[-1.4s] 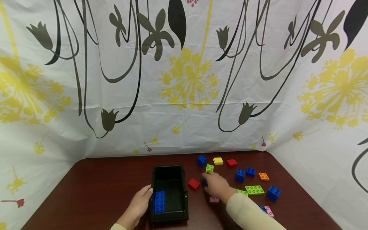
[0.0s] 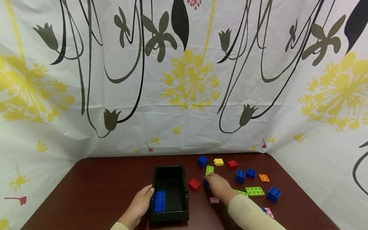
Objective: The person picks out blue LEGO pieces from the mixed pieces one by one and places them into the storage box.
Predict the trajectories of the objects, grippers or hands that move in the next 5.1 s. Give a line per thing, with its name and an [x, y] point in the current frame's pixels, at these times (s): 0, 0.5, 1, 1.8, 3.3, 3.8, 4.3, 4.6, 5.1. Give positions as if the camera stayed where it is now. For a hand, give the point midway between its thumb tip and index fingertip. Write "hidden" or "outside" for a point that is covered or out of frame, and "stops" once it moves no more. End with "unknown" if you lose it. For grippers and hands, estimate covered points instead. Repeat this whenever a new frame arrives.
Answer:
blue square LEGO brick: [206, 183] [207, 183] [206, 180] [198, 172] [174, 173] [169, 177] [167, 182] [166, 184] [164, 186]
right hand: [210, 183] [210, 184] [208, 180] [200, 172] [177, 173] [172, 177] [169, 183] stops

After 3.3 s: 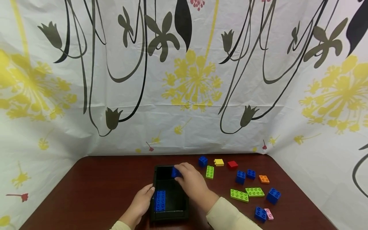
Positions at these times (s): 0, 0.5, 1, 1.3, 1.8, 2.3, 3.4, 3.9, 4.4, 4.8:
blue square LEGO brick: [175, 172] [170, 177] [168, 182] [167, 183] [165, 185] [163, 186] [161, 187] [159, 188] hidden hidden
right hand: [178, 173] [173, 177] [170, 182] [170, 183] [169, 183] [168, 183] [164, 185] [163, 187] stops

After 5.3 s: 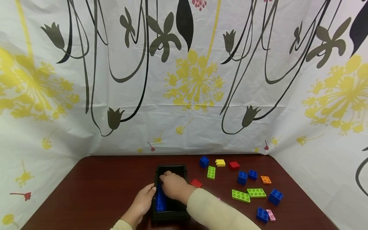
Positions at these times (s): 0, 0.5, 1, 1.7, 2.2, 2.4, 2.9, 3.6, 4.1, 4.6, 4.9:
right hand: [164, 182] [170, 179] [180, 166] [194, 161] [201, 162] [203, 162] stops

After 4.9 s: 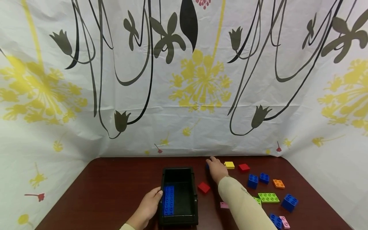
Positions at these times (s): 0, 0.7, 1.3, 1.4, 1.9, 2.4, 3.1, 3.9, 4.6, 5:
blue square LEGO brick: [208, 165] [208, 162] [203, 161] [202, 161] [195, 166] [186, 175] [179, 194] [177, 204] stops
right hand: [212, 164] [210, 161] [206, 162] [204, 162] [198, 165] [188, 175] [179, 195] [177, 206] [178, 208] [177, 209]

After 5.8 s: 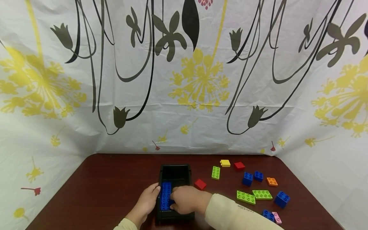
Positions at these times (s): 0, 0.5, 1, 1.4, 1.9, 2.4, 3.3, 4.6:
right hand: [174, 206] [172, 207] [170, 198] [177, 195] [191, 194] [208, 191] [238, 193] [261, 215]

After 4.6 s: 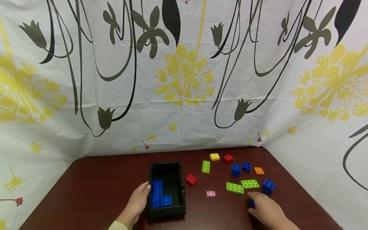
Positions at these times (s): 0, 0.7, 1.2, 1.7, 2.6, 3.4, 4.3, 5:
blue square LEGO brick: [252, 204] [253, 203] [253, 203] [249, 200] [229, 192] [210, 184] [184, 181] [169, 183]
right hand: [250, 204] [254, 206] [255, 206] [249, 202] [229, 193] [211, 185] [186, 182] [171, 184]

